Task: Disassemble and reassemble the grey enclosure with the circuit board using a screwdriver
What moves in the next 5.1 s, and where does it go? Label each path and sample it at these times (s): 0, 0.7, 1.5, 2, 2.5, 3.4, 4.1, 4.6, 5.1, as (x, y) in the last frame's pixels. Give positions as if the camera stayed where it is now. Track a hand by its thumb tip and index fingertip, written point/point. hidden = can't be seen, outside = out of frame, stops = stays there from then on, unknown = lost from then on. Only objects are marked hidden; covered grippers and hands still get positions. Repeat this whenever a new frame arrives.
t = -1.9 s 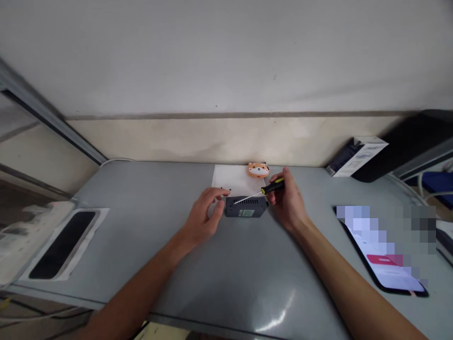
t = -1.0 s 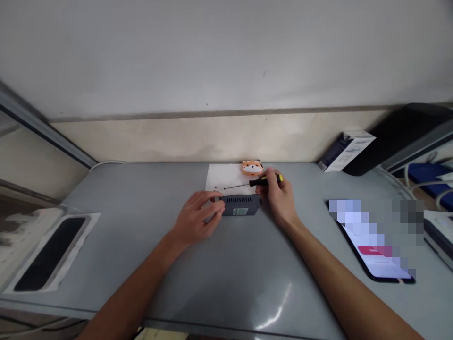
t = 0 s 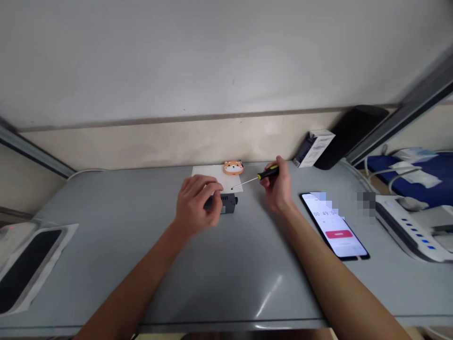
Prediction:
black and yellow screwdriver: (262, 176) (258, 181) (239, 174) (220, 187) (235, 175) (249, 171) (251, 177) (241, 182) (243, 181)
grey enclosure base with circuit board: (221, 204) (220, 204) (220, 204) (216, 207) (220, 206) (228, 213) (228, 203) stops
grey enclosure cover: (222, 197) (223, 197) (221, 198) (216, 201) (220, 199) (228, 223) (228, 206) stops
left hand: (215, 190)/(222, 193) (225, 201)/(230, 202) (217, 200)/(225, 199) (188, 187)/(193, 189) (209, 206)/(210, 201) (217, 232)/(227, 200) (215, 197)/(207, 215) (202, 190)/(210, 194) (203, 199)/(213, 202)
right hand: (277, 152)/(270, 168) (268, 155)/(263, 172) (251, 159)/(245, 171) (226, 179)/(224, 185) (248, 163)/(241, 173) (263, 155)/(255, 169) (263, 156)/(257, 171) (251, 160)/(246, 176) (253, 160)/(246, 175)

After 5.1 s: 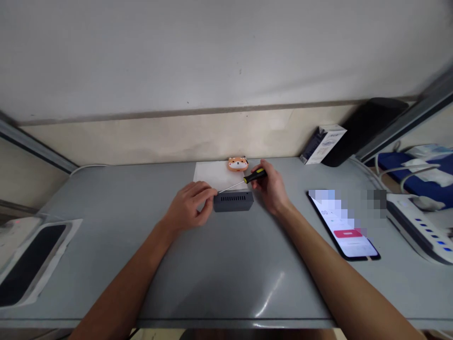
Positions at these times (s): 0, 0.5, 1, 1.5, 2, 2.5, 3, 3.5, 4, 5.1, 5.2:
black and yellow screwdriver: (248, 178) (248, 179) (230, 181) (226, 186) (251, 172) (273, 176) (271, 177) (271, 177) (274, 174) (267, 220) (269, 219)
left hand: (208, 196)/(218, 199) (205, 197)/(218, 198) (177, 180)/(192, 181) (174, 182)/(188, 185) (220, 204)/(230, 202) (229, 205)/(238, 204) (233, 205)/(244, 196) (233, 204)/(243, 199) (223, 207)/(234, 197) (222, 196)/(223, 199) (221, 196)/(223, 199)
right hand: (260, 156)/(252, 172) (259, 157)/(253, 173) (237, 170)/(234, 180) (232, 176)/(228, 185) (265, 158)/(260, 168) (281, 157)/(280, 168) (279, 161)/(278, 168) (280, 160)/(278, 167) (284, 158)/(282, 166) (258, 207)/(266, 227) (260, 206)/(268, 227)

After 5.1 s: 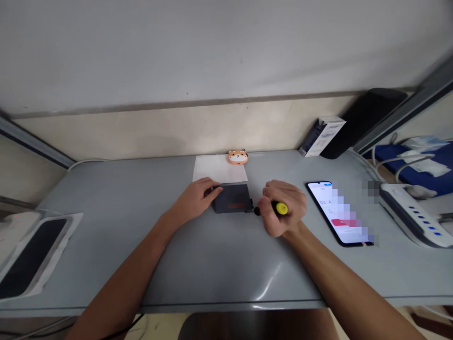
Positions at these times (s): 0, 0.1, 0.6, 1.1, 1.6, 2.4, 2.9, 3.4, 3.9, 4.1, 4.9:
black and yellow screwdriver: (268, 208) (269, 207) (248, 216) (268, 204) (272, 200) (273, 200) (275, 200) (278, 182) (274, 173) (268, 169) (266, 181)
grey enclosure base with circuit board: (231, 200) (232, 200) (230, 200) (233, 202) (233, 200) (234, 201) (233, 201) (231, 200) (231, 200) (230, 197) (222, 212)
grey enclosure cover: (231, 197) (232, 197) (230, 198) (237, 198) (237, 196) (237, 195) (237, 196) (231, 198) (231, 198) (230, 195) (222, 210)
left hand: (222, 187)/(223, 191) (221, 187)/(223, 191) (220, 188)/(223, 191) (236, 202)/(237, 204) (242, 211)/(246, 207) (243, 213)/(250, 205) (245, 215)/(248, 208) (222, 183)/(222, 186) (212, 181)/(210, 178) (226, 201)/(221, 190) (218, 188)/(229, 190)
right hand: (259, 196)/(267, 214) (261, 194)/(269, 215) (242, 204)/(246, 220) (266, 185)/(272, 206) (270, 181)/(275, 204) (270, 182)/(275, 204) (277, 177)/(276, 198) (297, 160)/(287, 173) (291, 154)/(281, 166) (287, 152)/(276, 163) (274, 160)/(270, 176)

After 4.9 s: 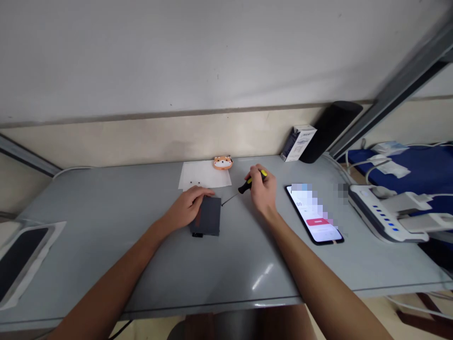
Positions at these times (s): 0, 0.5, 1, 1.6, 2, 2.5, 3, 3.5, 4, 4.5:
black and yellow screwdriver: (245, 187) (236, 203) (248, 191) (244, 184) (247, 183) (244, 196) (237, 209) (244, 203) (251, 198) (225, 210)
grey enclosure base with circuit board: (207, 217) (209, 218) (210, 218) (207, 219) (207, 219) (209, 220) (211, 221) (216, 218) (216, 216) (208, 215)
grey enclosure cover: (207, 215) (210, 217) (211, 216) (207, 217) (207, 217) (210, 218) (212, 219) (217, 216) (218, 214) (222, 215)
left hand: (203, 194)/(214, 196) (213, 204)/(221, 206) (223, 217)/(223, 214) (193, 175)/(193, 178) (186, 175)/(188, 178) (207, 233)/(216, 201) (209, 234)/(213, 210) (212, 233)/(209, 203) (215, 236)/(210, 199) (203, 230)/(203, 195)
right hand: (251, 167)/(249, 182) (236, 180)/(237, 195) (254, 168)/(251, 182) (257, 167)/(251, 177) (260, 165)/(254, 176) (251, 171)/(248, 186) (234, 189)/(242, 209) (244, 184)/(250, 203) (261, 179)/(255, 196) (224, 196)/(227, 213)

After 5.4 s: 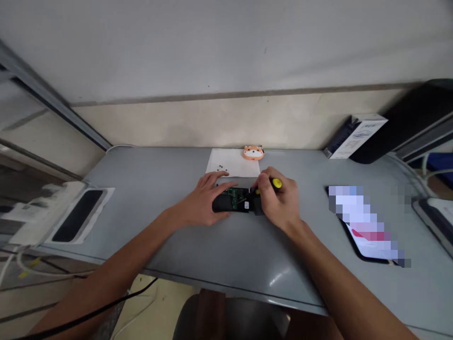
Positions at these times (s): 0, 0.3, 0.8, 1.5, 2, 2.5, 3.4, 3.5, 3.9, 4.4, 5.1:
black and yellow screwdriver: (260, 191) (258, 189) (276, 175) (267, 183) (265, 186) (250, 167) (254, 170) (254, 166) (257, 166) stops
left hand: (230, 214)/(239, 186) (227, 212)/(229, 201) (235, 174)/(238, 176) (240, 176)/(244, 174) (236, 208)/(241, 193) (237, 206)/(240, 198) (236, 206)/(241, 198) (236, 206)/(241, 199) (235, 206)/(241, 199) stops
right hand: (258, 174)/(260, 192) (259, 172)/(257, 189) (298, 152)/(283, 169) (271, 167)/(272, 185) (267, 169)/(269, 186) (250, 154)/(246, 161) (264, 145)/(262, 158) (267, 141)/(257, 156) (267, 142)/(264, 155) (273, 143)/(265, 153) (269, 144)/(263, 155)

